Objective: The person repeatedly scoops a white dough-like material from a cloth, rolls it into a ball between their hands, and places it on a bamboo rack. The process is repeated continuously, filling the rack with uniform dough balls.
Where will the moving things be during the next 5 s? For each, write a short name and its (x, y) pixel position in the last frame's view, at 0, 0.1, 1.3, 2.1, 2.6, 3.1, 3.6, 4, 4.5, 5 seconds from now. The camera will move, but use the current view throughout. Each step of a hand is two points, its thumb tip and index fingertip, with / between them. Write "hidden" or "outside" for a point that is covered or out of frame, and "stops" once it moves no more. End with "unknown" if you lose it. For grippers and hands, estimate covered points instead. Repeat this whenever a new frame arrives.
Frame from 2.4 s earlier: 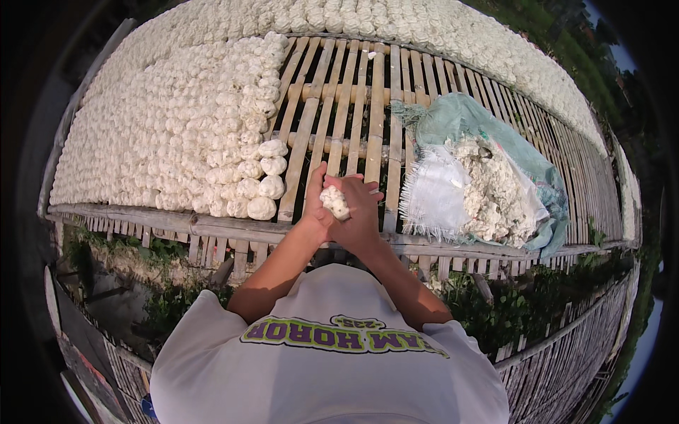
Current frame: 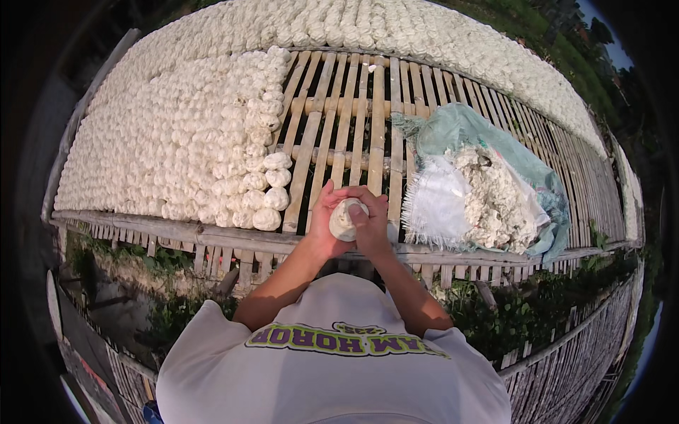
white dough ball: (346, 219) (345, 221) (348, 206) (344, 228) (349, 213) (323, 223) (279, 147) (273, 157) (280, 147) (280, 147)
left hand: (327, 181)/(368, 186) (328, 181)/(370, 187) (322, 179)/(364, 187) (329, 178)/(370, 194) (311, 178)/(348, 180) (332, 190)/(346, 204) (290, 154)/(285, 149) (282, 159)/(280, 146) (343, 235)/(345, 220) (345, 246)/(347, 233)
right hand: (337, 204)/(340, 194) (338, 204)/(340, 194) (327, 211)/(334, 195) (329, 234)/(329, 219) (326, 211)/(335, 196) (317, 240)/(322, 212) (400, 236)/(395, 237) (456, 215)/(455, 213) (480, 165)/(483, 147) (482, 166)/(486, 151)

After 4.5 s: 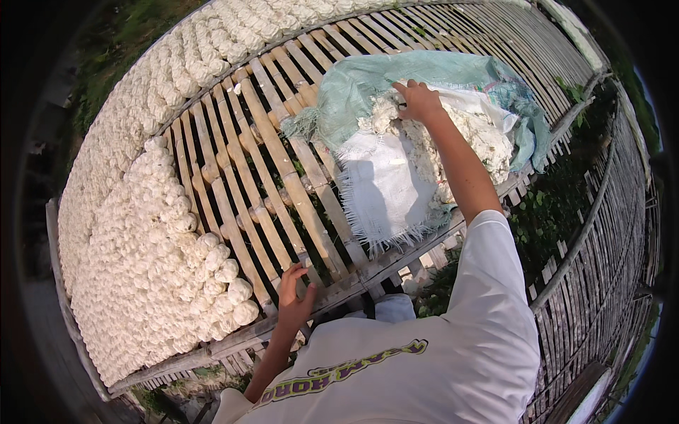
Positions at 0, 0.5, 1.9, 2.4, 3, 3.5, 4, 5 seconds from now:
white dough lump: hidden hidden (394, 172) (394, 172) (392, 170) (389, 173) (396, 173) (331, 267)
small dark scrap of debris: (405, 104) (405, 99) (401, 154) hidden hidden hidden hidden hidden
left hand: (311, 286)/(304, 271) (321, 292)/(314, 280) (321, 286)/(313, 277) (322, 284)/(318, 270) outside outside outside (322, 221)/(349, 212)
right hand: (407, 108)/(397, 86) (409, 107)/(404, 87) (403, 159)/(408, 152) (511, 207)/(517, 200) (398, 150)/(411, 137) (391, 178)/(406, 153) (400, 168)/(411, 147) (317, 261)/(314, 237)

